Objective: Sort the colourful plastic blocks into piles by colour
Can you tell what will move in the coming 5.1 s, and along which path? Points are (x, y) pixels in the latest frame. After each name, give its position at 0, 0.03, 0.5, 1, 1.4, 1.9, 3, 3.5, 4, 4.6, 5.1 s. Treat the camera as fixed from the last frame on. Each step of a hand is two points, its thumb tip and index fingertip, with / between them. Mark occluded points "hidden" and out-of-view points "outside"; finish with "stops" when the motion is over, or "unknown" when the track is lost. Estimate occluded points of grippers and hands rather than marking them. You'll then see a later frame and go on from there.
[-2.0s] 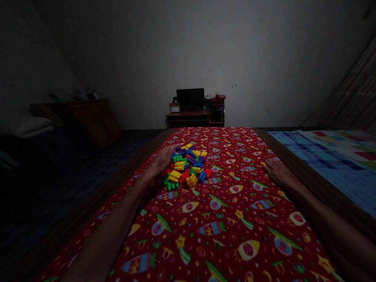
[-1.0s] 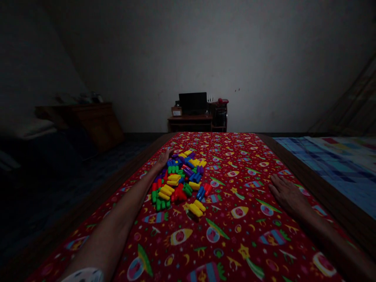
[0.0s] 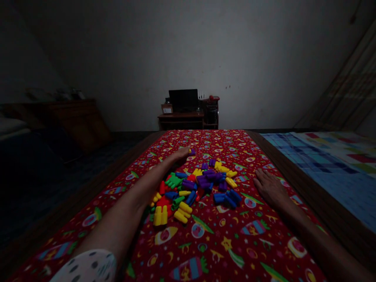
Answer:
pile of colourful plastic blocks: (194, 190) (194, 190) (197, 200) (197, 192) (213, 196) hidden (209, 196) (196, 188) (195, 193) stops
purple plastic block: hidden hidden hidden hidden hidden hidden hidden hidden (222, 166) (251, 157) (258, 158)
left hand: (198, 147)/(198, 146) (199, 148)/(200, 147) (226, 179)/(231, 182) (152, 179)/(160, 174) (196, 170)/(203, 165) unknown
right hand: (255, 180)/(255, 172) (255, 180)/(255, 172) (257, 182)/(253, 173) (258, 181)/(255, 171) (258, 182)/(254, 169) (257, 181)/(255, 171) (227, 183)/(218, 168) (217, 193)/(210, 177) (227, 174)/(222, 171) (247, 159)/(245, 148) (223, 167)/(218, 163)

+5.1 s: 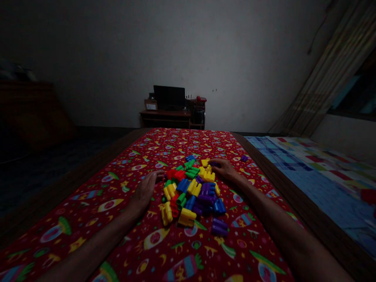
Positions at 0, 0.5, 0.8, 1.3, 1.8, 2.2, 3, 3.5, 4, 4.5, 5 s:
purple plastic block: (211, 164) (211, 164) (216, 166) (235, 161) (242, 162) (246, 163) (246, 163) (246, 163) hidden hidden hidden
yellow plastic block: (206, 162) (210, 161) (210, 161) (210, 161) (223, 161) (203, 162) hidden hidden hidden hidden hidden
purple plastic block: hidden hidden hidden hidden hidden (197, 181) (197, 181) (198, 172) (248, 159) hidden hidden
right hand: (212, 166)/(207, 163) (237, 158)/(236, 156) (216, 167)/(215, 168) (234, 158)/(233, 162) (229, 159)/(227, 156) (210, 169)/(200, 158) (199, 193)/(202, 185) (199, 176)/(200, 177) (247, 157)/(246, 155) (226, 153)/(227, 160) (193, 178)/(185, 179)

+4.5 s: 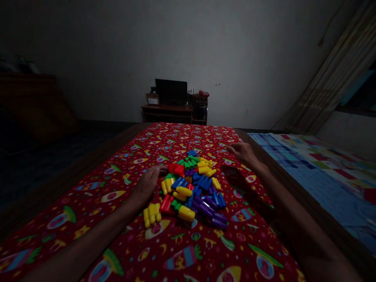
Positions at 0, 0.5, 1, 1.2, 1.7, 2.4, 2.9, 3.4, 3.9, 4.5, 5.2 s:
purple plastic block: (191, 172) (191, 173) (244, 151) (244, 156) hidden hidden hidden hidden hidden hidden hidden
purple plastic block: (201, 205) (201, 205) (201, 205) (201, 205) (201, 205) (215, 164) (205, 163) (177, 178) (168, 170) (176, 174) (244, 166)
purple plastic block: (210, 202) (210, 202) (210, 202) (210, 202) (210, 202) (221, 169) (215, 166) (187, 183) (246, 155) (249, 157) hidden
left hand: (159, 167)/(168, 171) (160, 168)/(168, 171) (160, 168)/(168, 170) (160, 168)/(168, 170) (160, 168)/(168, 171) (160, 167)/(168, 171) (160, 167)/(167, 169) (177, 182)/(180, 178) (171, 173)/(172, 172) (172, 178)/(178, 165) (169, 174)/(175, 163)
right hand: (228, 149)/(228, 155) (194, 172)/(186, 173) (245, 148)/(243, 147) (247, 154)/(244, 153) (213, 184)/(210, 186) (224, 168)/(225, 172) (209, 161)/(203, 161) (187, 174)/(181, 171) (248, 152)/(247, 150) (188, 176)/(186, 174) (249, 168)/(254, 170)

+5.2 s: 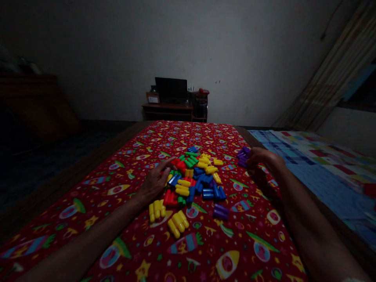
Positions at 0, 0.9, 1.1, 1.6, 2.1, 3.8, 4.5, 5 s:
purple plastic block: (220, 211) (220, 211) (220, 211) (220, 211) (220, 211) (242, 161) (246, 162) (246, 162)
purple plastic block: (213, 185) (213, 171) (243, 162) (244, 163) hidden hidden hidden hidden
left hand: (171, 168)/(176, 158) (170, 170)/(177, 163) (170, 170)/(178, 163) (170, 171)/(178, 164) (169, 173)/(179, 167) (163, 167)/(169, 158) (159, 165)/(164, 156) (157, 163)/(160, 156)
right hand: (248, 163)/(253, 165) (216, 179)/(212, 174) (239, 157)/(237, 156) (236, 155)/(237, 156) (214, 169)/(212, 168) (241, 153)/(241, 149) (208, 153)/(206, 149) (189, 140)/(187, 148)

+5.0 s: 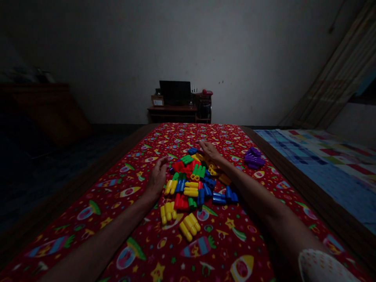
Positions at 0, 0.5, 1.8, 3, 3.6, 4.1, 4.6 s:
purple plastic block: hidden hidden (163, 168) (261, 160) hidden hidden hidden
purple plastic block: hidden hidden hidden hidden (190, 167) (191, 169) (253, 142)
green plastic block: hidden hidden (182, 169) (182, 169) (197, 167) (202, 174) (215, 188)
left hand: (166, 165)/(169, 158) (166, 165)/(169, 158) (167, 161)/(165, 158) (178, 173)/(176, 172) (189, 168)/(186, 165) (192, 170)/(187, 166) (191, 189)/(196, 180)
right hand: (196, 141)/(194, 150) (189, 152)/(188, 162) (214, 166)/(209, 166) (268, 162)/(265, 162) (213, 168)/(206, 158) (205, 182)/(201, 175) (254, 142)/(251, 142)

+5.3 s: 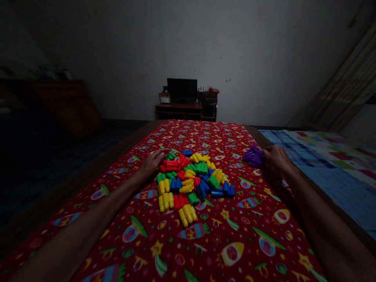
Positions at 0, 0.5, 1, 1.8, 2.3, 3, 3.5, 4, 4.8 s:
green plastic block: (214, 182) (215, 176) (223, 162) (220, 177) (219, 187) stops
yellow plastic block: hidden hidden (218, 166) (223, 161) (225, 156) (228, 151) stops
yellow plastic block: hidden hidden hidden (216, 175) (219, 177) (223, 178) (227, 158) (218, 149) (218, 149)
yellow plastic block: hidden hidden hidden (210, 162) (210, 162) (210, 162) (210, 162) (208, 159) (224, 149)
left hand: (168, 154)/(172, 153) (173, 158)/(180, 157) stops
right hand: (263, 149)/(262, 153) (215, 182)/(208, 176) (221, 165)/(216, 159) (218, 163)/(215, 163) (217, 172)/(216, 173) (227, 160)/(230, 166) (227, 155)/(226, 154) (208, 162)/(207, 163) (208, 160)/(202, 157)

